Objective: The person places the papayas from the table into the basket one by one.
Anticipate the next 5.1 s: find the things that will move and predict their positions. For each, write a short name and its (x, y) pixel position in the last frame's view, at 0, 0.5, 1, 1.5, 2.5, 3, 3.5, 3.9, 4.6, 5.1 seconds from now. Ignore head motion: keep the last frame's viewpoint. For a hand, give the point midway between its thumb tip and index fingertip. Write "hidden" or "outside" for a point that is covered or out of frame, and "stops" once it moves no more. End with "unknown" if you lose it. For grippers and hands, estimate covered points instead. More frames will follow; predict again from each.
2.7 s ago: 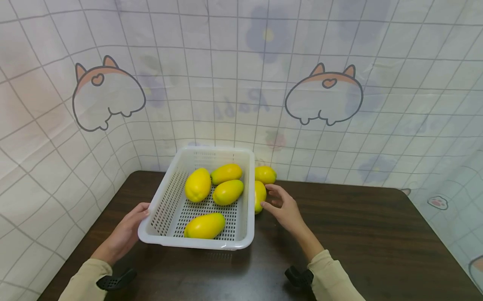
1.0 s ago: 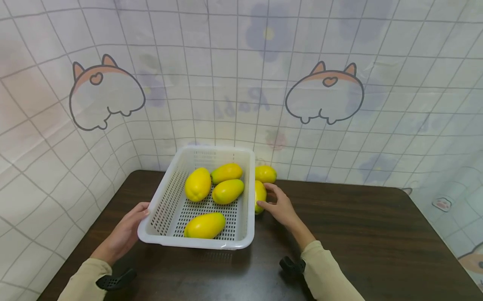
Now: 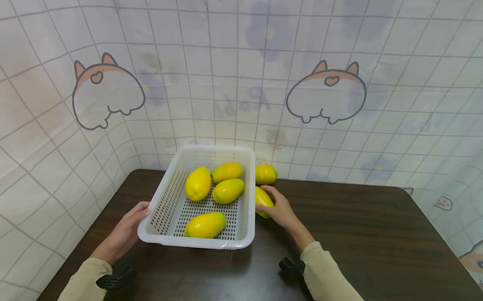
yellow papaya: (263, 201) (264, 202) (265, 202) (267, 201) (269, 202) (270, 200) (271, 197) (272, 196) stops
right hand: (257, 194) (258, 195) (260, 195) (263, 194) (267, 193) (269, 191) (271, 189) (271, 187) (271, 185) (269, 184)

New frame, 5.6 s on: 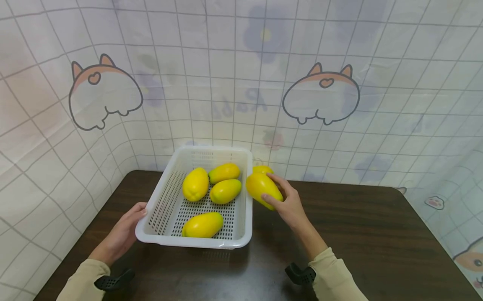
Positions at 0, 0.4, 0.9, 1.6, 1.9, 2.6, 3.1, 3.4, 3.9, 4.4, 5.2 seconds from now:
yellow papaya: (264, 191) (262, 190) (258, 189) (253, 189) (251, 191) (246, 194) (208, 220) stops
right hand: (263, 183) (262, 183) (259, 183) (259, 184) (257, 185) (254, 186) (256, 185) (259, 183) (263, 181) (266, 179) (272, 179)

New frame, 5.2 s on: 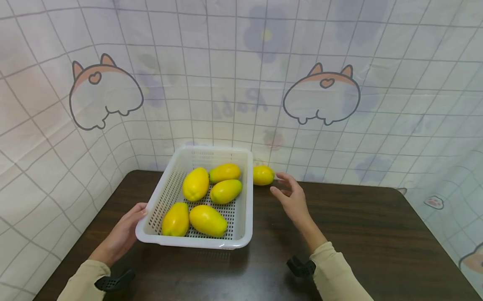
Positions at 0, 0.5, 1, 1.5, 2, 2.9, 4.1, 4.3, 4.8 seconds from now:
right hand: (272, 179) (272, 178) (271, 175) (269, 175) (269, 174) (266, 175) (264, 176) (261, 178) (260, 178)

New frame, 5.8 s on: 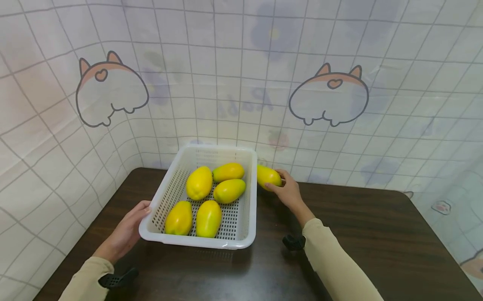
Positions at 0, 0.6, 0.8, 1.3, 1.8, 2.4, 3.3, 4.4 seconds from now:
yellow papaya: (268, 177) (270, 174) (271, 173) (272, 171) (272, 169) (269, 169) (262, 172) (232, 216)
right hand: (269, 175) (272, 173) (273, 172) (275, 170) (274, 168) (272, 168) (271, 167) (259, 169)

